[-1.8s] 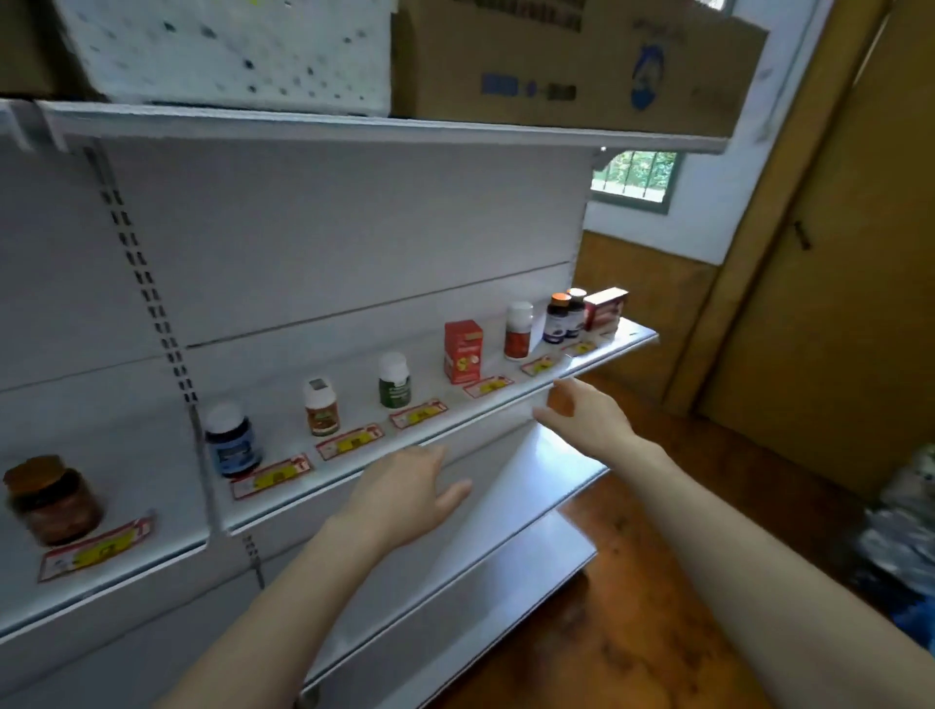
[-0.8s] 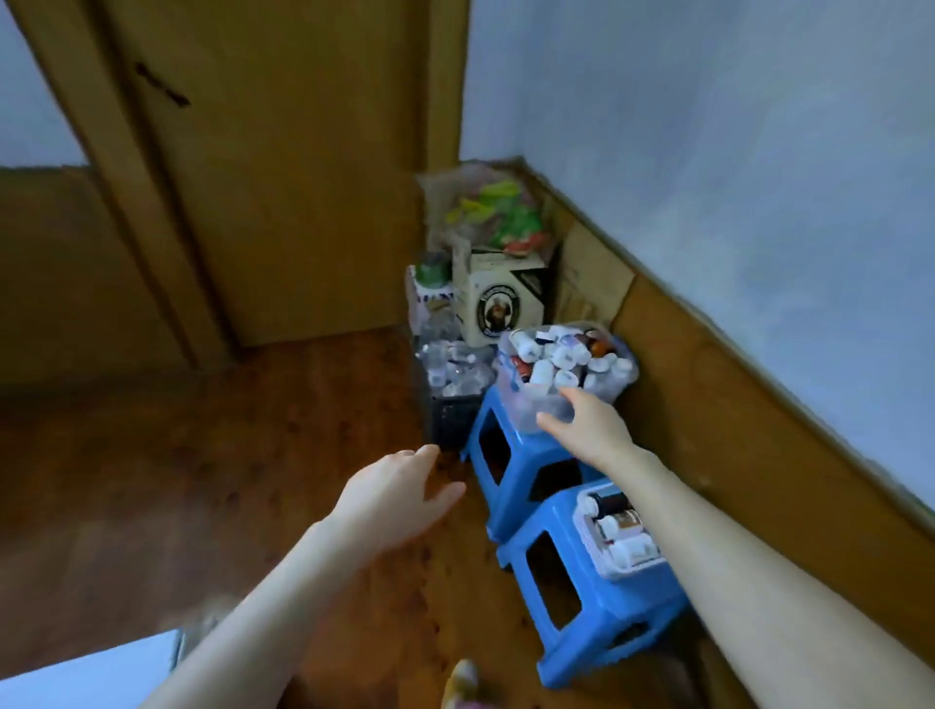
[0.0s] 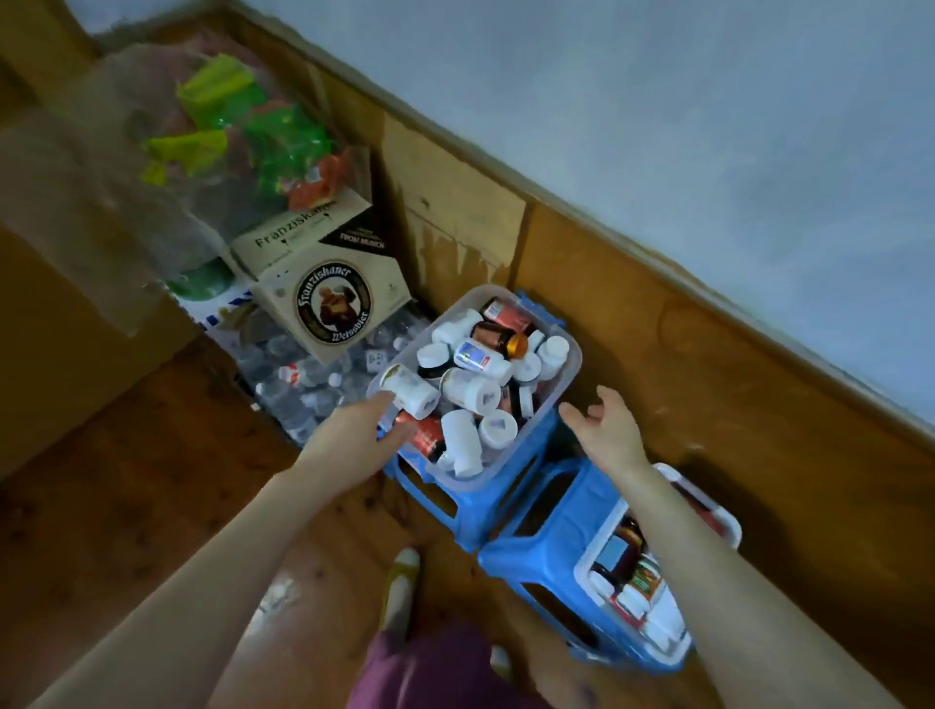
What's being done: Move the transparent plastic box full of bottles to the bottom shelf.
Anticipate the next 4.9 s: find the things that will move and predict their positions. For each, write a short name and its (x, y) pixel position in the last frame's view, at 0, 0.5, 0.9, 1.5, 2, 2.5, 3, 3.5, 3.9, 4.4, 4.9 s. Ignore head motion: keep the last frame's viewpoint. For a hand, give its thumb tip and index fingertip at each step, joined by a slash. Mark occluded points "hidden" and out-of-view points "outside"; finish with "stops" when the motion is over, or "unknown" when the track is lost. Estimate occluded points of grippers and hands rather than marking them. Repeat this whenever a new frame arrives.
transparent plastic box with blue handles: (475, 387) (475, 387) (473, 389) (445, 408) (431, 442) outside outside hidden hidden hidden hidden
left hand: (413, 420)/(392, 388) (427, 334)/(421, 325) (437, 336)/(445, 330) (387, 359)/(397, 354) (320, 415)/(332, 408) outside unknown
right hand: (560, 404)/(597, 387) (535, 403)/(570, 406) (533, 406)/(559, 396) (528, 399)/(536, 384) (529, 364)/(520, 336) (486, 579)/(457, 525) outside unknown

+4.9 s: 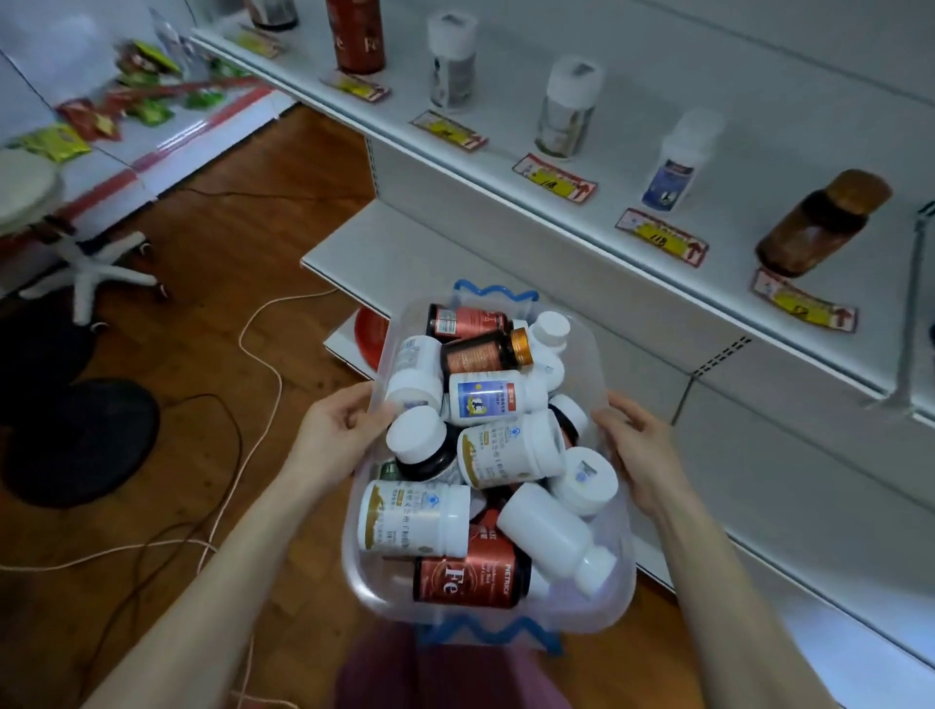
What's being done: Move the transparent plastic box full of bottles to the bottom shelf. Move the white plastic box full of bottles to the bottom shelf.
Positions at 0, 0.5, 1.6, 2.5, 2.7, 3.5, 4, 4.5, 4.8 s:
transparent plastic box with blue handles: (488, 460) (469, 387) (537, 324) (522, 326) stops
left hand: (403, 396)/(406, 382) (407, 317)/(414, 312) (497, 274)/(501, 272) (496, 356)/(509, 355) (606, 418)/(614, 414) outside unknown
right hand: (596, 410)/(598, 395) (557, 370)/(574, 364) (604, 326)/(616, 321) (624, 441)/(642, 443) (741, 555)/(763, 560) unknown

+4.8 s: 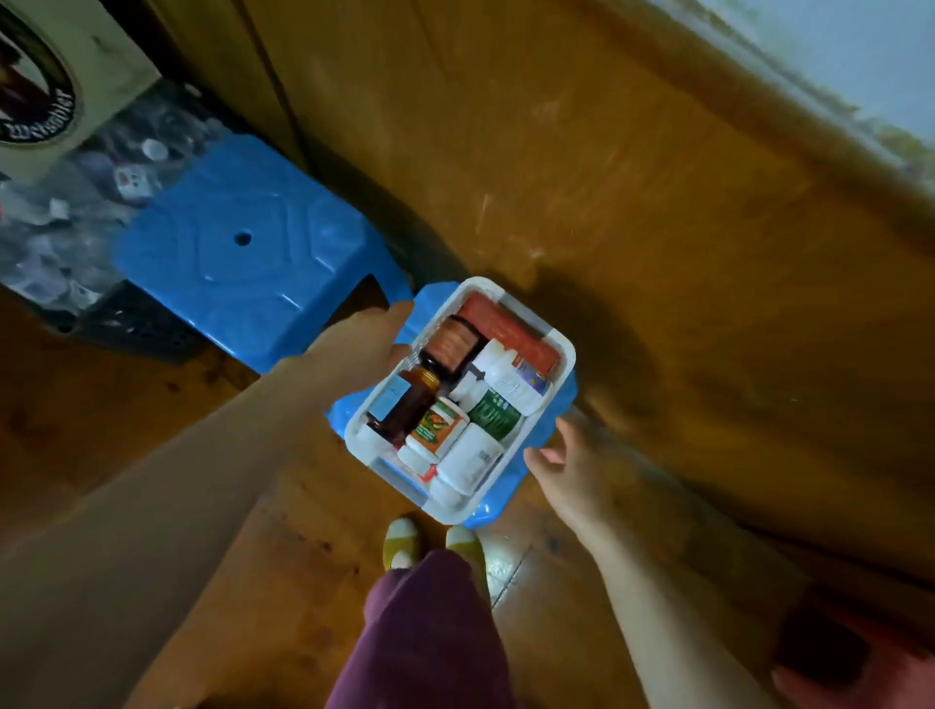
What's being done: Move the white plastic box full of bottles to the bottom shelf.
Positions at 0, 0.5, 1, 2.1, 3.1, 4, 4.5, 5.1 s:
small white plastic box: (462, 401) (461, 400) (399, 386) hidden hidden outside outside outside
dark bottle with blue label and white cap: (392, 408) (392, 408) (392, 408) (392, 408) (392, 408) (392, 408) (392, 408) outside
white bottle with blue-purple label: (466, 465) (466, 465) (466, 465) (466, 465) (466, 465) (466, 465) (466, 465) outside
left hand: (409, 342)/(406, 296) (417, 348)/(436, 310) (273, 381)/(281, 302) unknown
right hand: (527, 449)/(555, 416) (507, 445)/(537, 408) (507, 398)/(501, 323) unknown

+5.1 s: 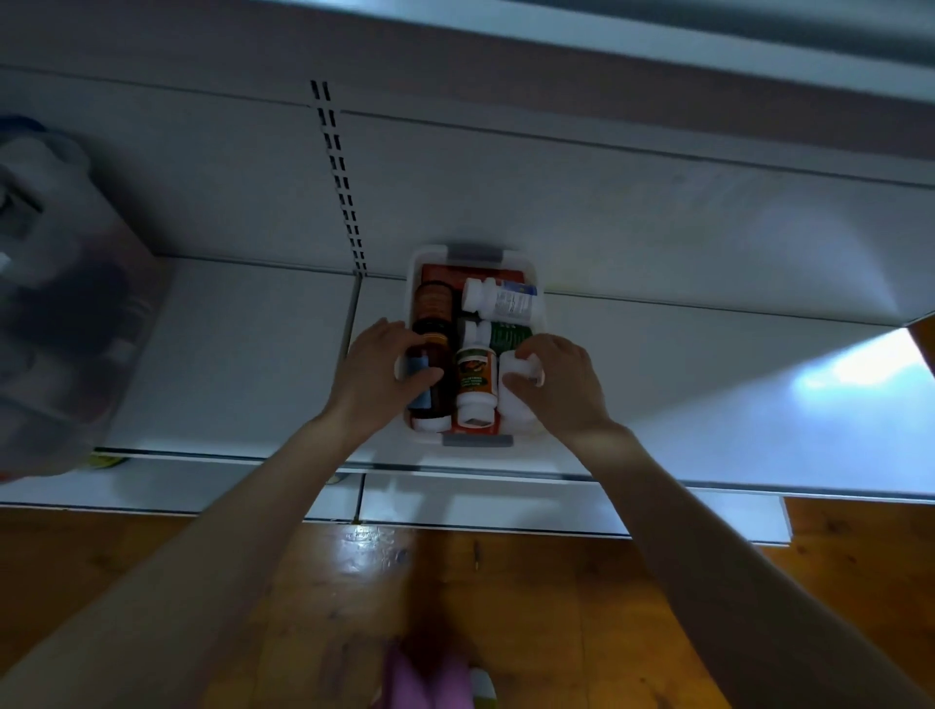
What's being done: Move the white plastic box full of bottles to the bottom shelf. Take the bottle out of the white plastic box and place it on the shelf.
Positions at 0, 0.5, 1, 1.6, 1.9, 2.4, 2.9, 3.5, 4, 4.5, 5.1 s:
dark bottle with blue label and white cap: (430, 387) (411, 380) (313, 601) hidden hidden hidden hidden hidden hidden hidden hidden
white bottle with blue-purple label: (517, 386) (537, 389) (655, 600) hidden hidden hidden hidden hidden hidden hidden hidden
left hand: (437, 366)/(423, 334) (401, 356)/(362, 339) (148, 620)/(216, 608) unknown
right hand: (508, 373)/(519, 352) (536, 363)/(570, 329) (737, 597)/(683, 596) unknown

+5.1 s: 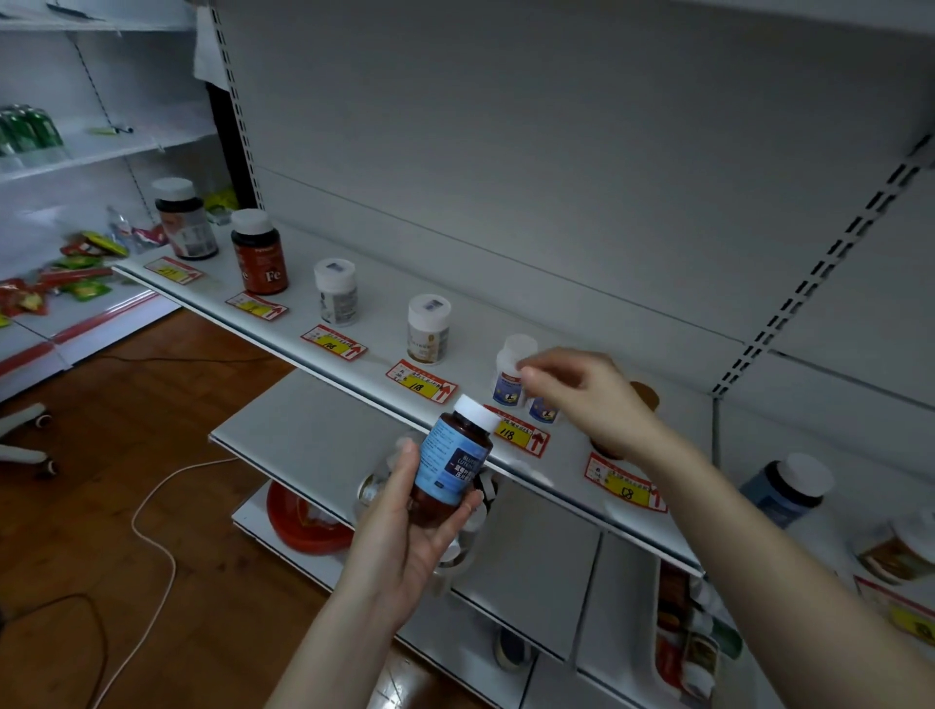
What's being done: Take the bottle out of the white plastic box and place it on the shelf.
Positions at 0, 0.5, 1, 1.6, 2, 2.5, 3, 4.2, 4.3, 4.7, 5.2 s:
dark bottle with blue label and white cap: (453, 458) (565, 509) (824, 580) (820, 510) (810, 510) stops
white bottle with orange and green label: (700, 665) (700, 665) (700, 665) (700, 665) (700, 665) (700, 665) (700, 665) (701, 655) (703, 658) (732, 698) (738, 699)
left hand: (418, 440)/(447, 454) (533, 516)/(544, 512) (783, 602)/(761, 551) (768, 575)/(700, 556) (761, 578)/(700, 553) (776, 581)/(704, 548) outside (668, 619)/(656, 593) (677, 612)/(666, 586) (679, 606)/(677, 560) (694, 629)/(682, 573)
right hand: (520, 368)/(509, 360) (590, 459)/(586, 461) (886, 549)/(890, 528) (867, 499)/(872, 475) (861, 498)/(866, 481) (862, 496)/(866, 461) outside (690, 666)/(710, 650) (698, 671)/(714, 656) outside/(744, 686) (740, 708)/(747, 686)

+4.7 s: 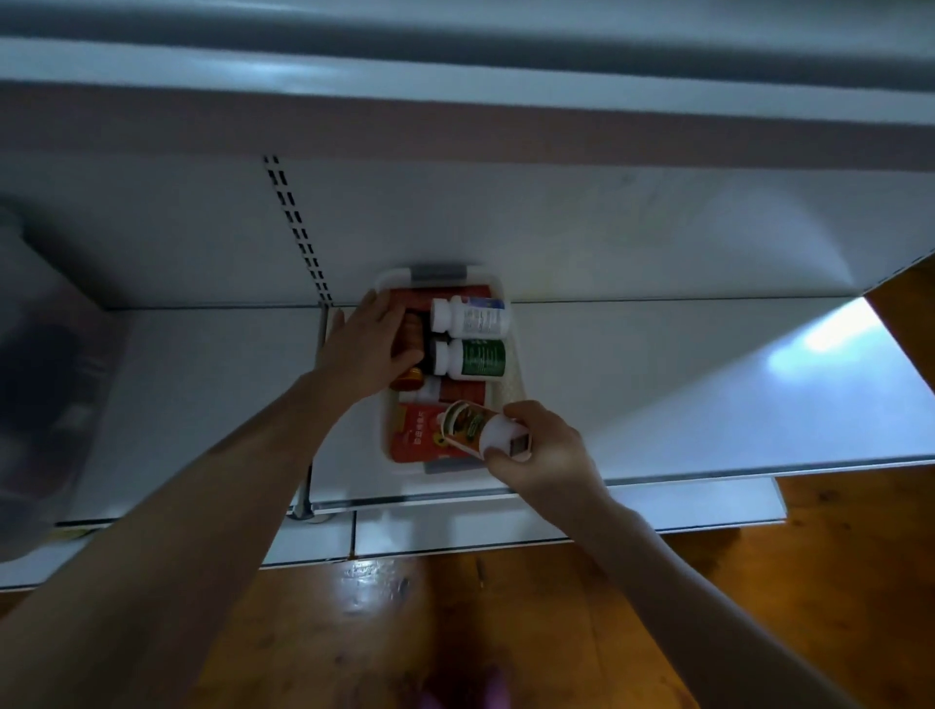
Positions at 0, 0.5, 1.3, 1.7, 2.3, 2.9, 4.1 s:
white bottle with orange and green label: (482, 430) (490, 427) (530, 554) hidden hidden hidden hidden
amber bottle with gold cap: (409, 348) (418, 357) (375, 518) hidden hidden hidden hidden
left hand: (417, 349)/(401, 290) (442, 367)/(412, 303) (416, 493)/(335, 453) unknown
right hand: (488, 445)/(499, 405) (493, 437)/(504, 402) (550, 573)/(552, 509) unknown

